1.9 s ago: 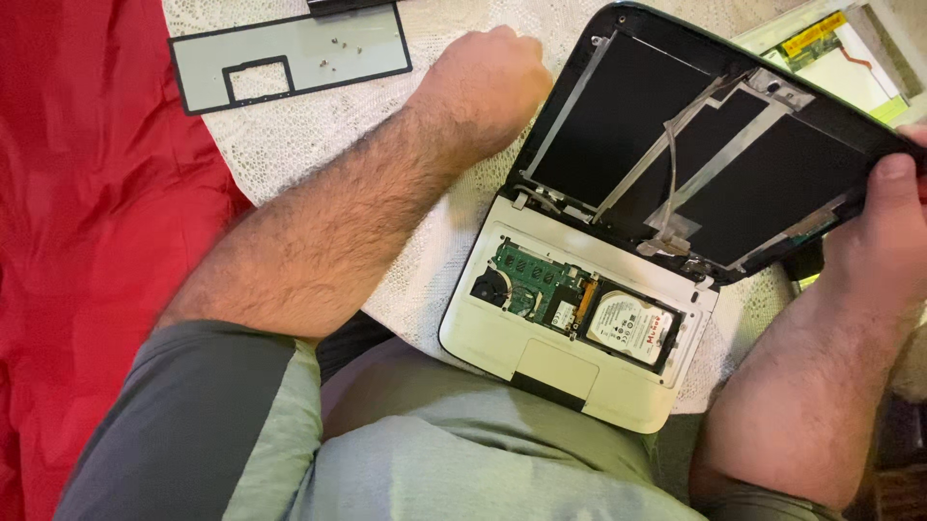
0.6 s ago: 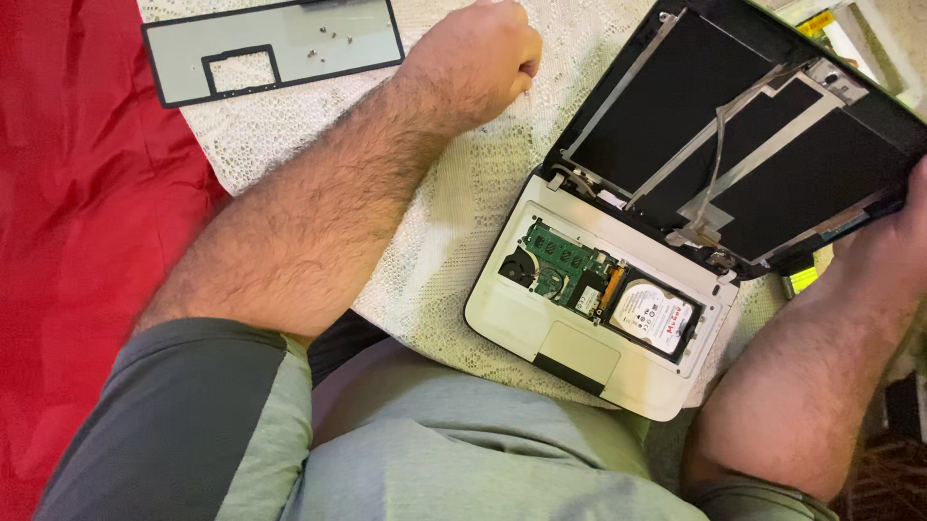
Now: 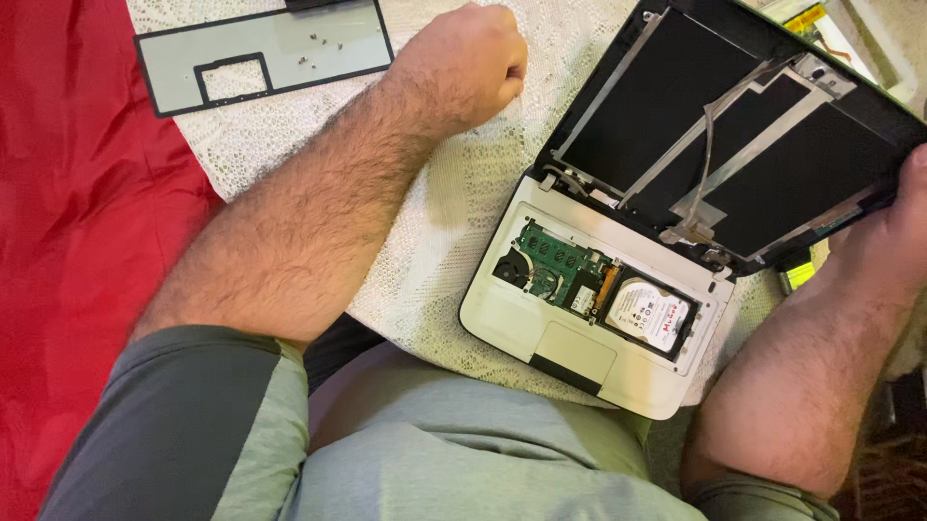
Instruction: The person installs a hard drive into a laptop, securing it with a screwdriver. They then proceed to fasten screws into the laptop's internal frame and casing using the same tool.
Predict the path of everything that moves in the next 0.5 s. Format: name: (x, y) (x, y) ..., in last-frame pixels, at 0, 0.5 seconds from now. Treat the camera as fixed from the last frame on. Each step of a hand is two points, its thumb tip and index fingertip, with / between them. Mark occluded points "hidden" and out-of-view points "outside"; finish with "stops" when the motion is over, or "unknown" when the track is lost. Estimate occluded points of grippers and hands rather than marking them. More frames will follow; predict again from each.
right hand: (919, 147)/(916, 115) (920, 150)/outside

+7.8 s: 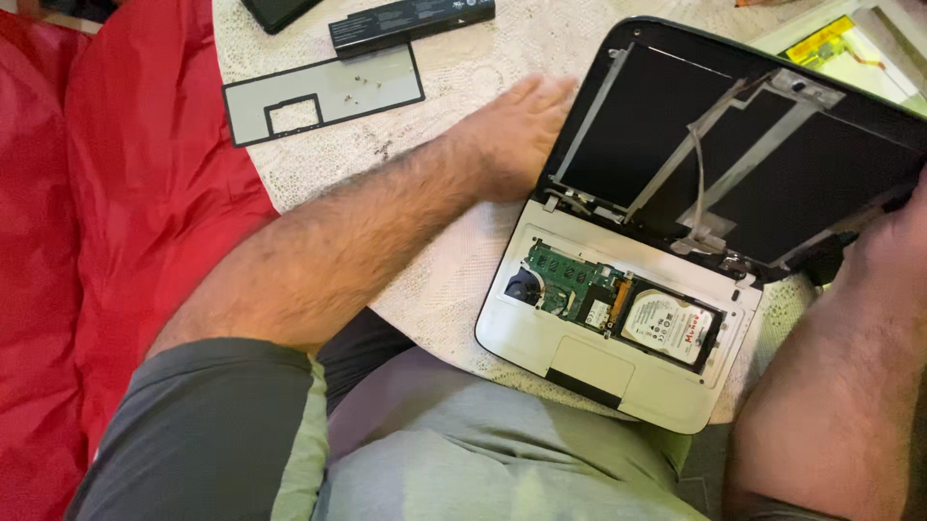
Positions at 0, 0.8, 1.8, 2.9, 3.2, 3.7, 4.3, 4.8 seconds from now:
open white and black laptop: (659, 234) (659, 226) (663, 249) (674, 253) stops
red-handled screwdriver: hidden hidden hidden (811, 298) (806, 316) (874, 313) outside outside
small screw: hidden hidden hidden hidden hidden hidden (637, 241) (617, 250)
left hand: (541, 158)/(590, 108) (501, 282)/(502, 211) (515, 378)/(504, 321) (486, 226)/(486, 206) (471, 140)/(461, 142) (469, 140)/(459, 146) (612, 249)/(618, 251) (607, 250)/(610, 248)
right hand: outside/(920, 125) outside outside (879, 306)/(843, 267) (871, 332)/(838, 284) outside/(913, 279) outside outside

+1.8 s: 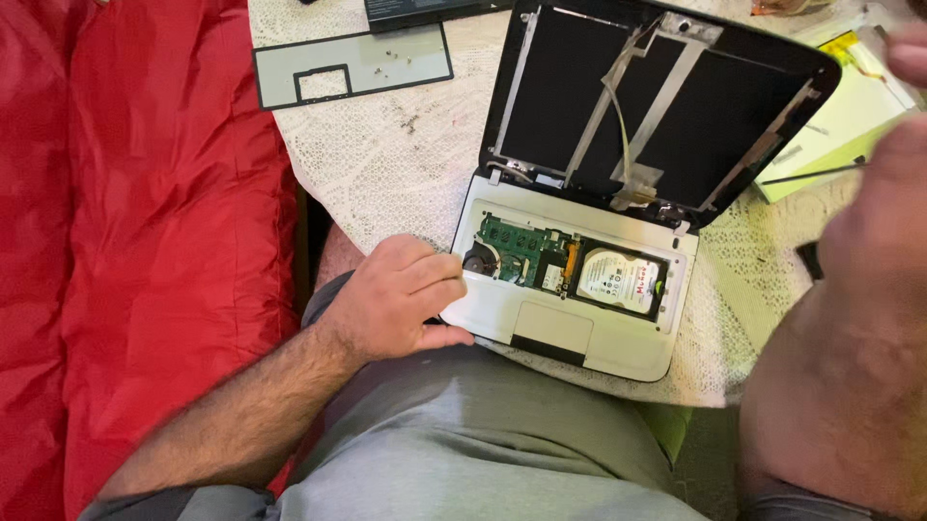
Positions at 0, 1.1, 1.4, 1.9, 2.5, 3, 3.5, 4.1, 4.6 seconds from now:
red-handled screwdriver: hidden (720, 208) (718, 224) (770, 207) (846, 203) (849, 221) (846, 227) (884, 250) (872, 271)
small screw: hidden hidden hidden hidden (567, 191) (553, 208) (558, 217) (598, 263) (771, 288)
left hand: (474, 343)/(457, 291) (428, 202)/(426, 184) (407, 132)/(399, 136) (405, 131)/(396, 139) (547, 204)/(551, 201) (545, 210)/(546, 206) (552, 221)/(554, 216) (587, 261)/(586, 257) (601, 299)/(606, 282)
right hand: (906, 132)/(876, 75) (771, 197)/(740, 177) (770, 222)/(740, 194) (831, 208)/(795, 174) outside/(916, 177) outside/(919, 194) outside/(917, 206) outside (811, 287)/outside

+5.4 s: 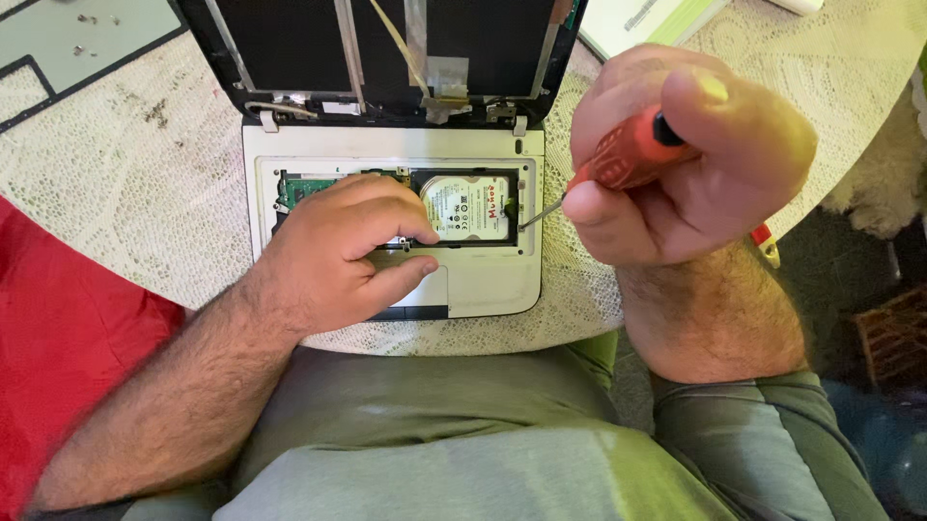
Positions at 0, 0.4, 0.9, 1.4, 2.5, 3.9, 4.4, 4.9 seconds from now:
red-handled screwdriver: (601, 169) (591, 179) (596, 218) (603, 224) (598, 216) (611, 216) (611, 210) (593, 172)
small screw: (521, 227) (521, 230) hidden hidden hidden hidden (517, 228) (514, 252)
left hand: (437, 260)/(430, 243) (440, 260)/(438, 236) (578, 241)/(553, 227) (556, 216)/(565, 229) (572, 224)/(567, 221) (563, 224)/(567, 205) (426, 299)/(425, 276) (403, 445)/(455, 449)
right hand: (565, 190)/(679, 77) (549, 206)/(646, 103) (594, 265)/(651, 183) (671, 261)/(676, 209) (637, 269)/(677, 192) (614, 260)/(718, 204) (600, 229)/(682, 184) (601, 138)/(715, 67)

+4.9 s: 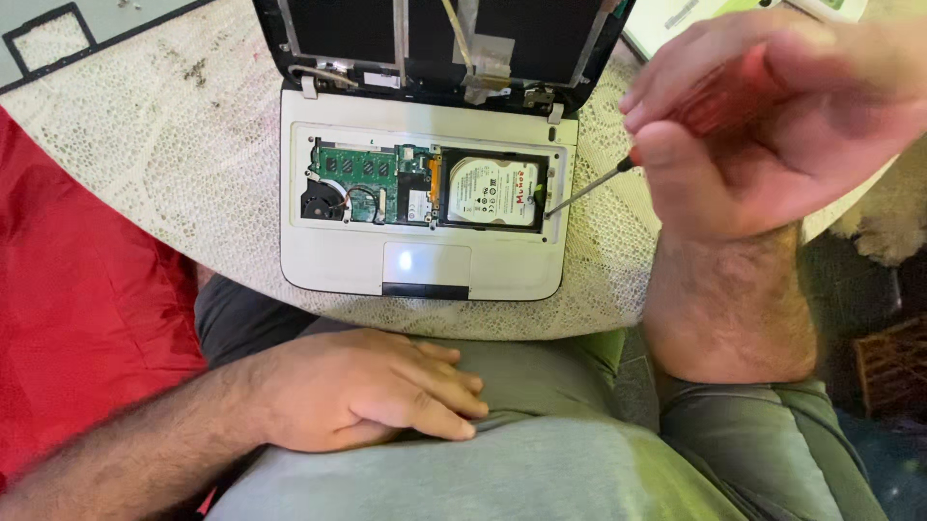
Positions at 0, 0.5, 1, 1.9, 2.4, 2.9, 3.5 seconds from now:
red-handled screwdriver: (645, 151) (651, 58) (600, 108) (588, 123) (579, 122) stops
left hand: (419, 416)/(470, 425) (399, 417)/(409, 406) (200, 190)/(214, 165) (214, 116)/(219, 104) (223, 103)/(209, 118) (227, 116)/(234, 112) (195, 123)/(163, 128)
right hand: (652, 121)/(791, 45) (758, 21)/outside (669, 85)/outside (647, 108)/(706, 5) (636, 108)/(696, 9) (627, 109)/(694, 13) (628, 99)/(693, 4)

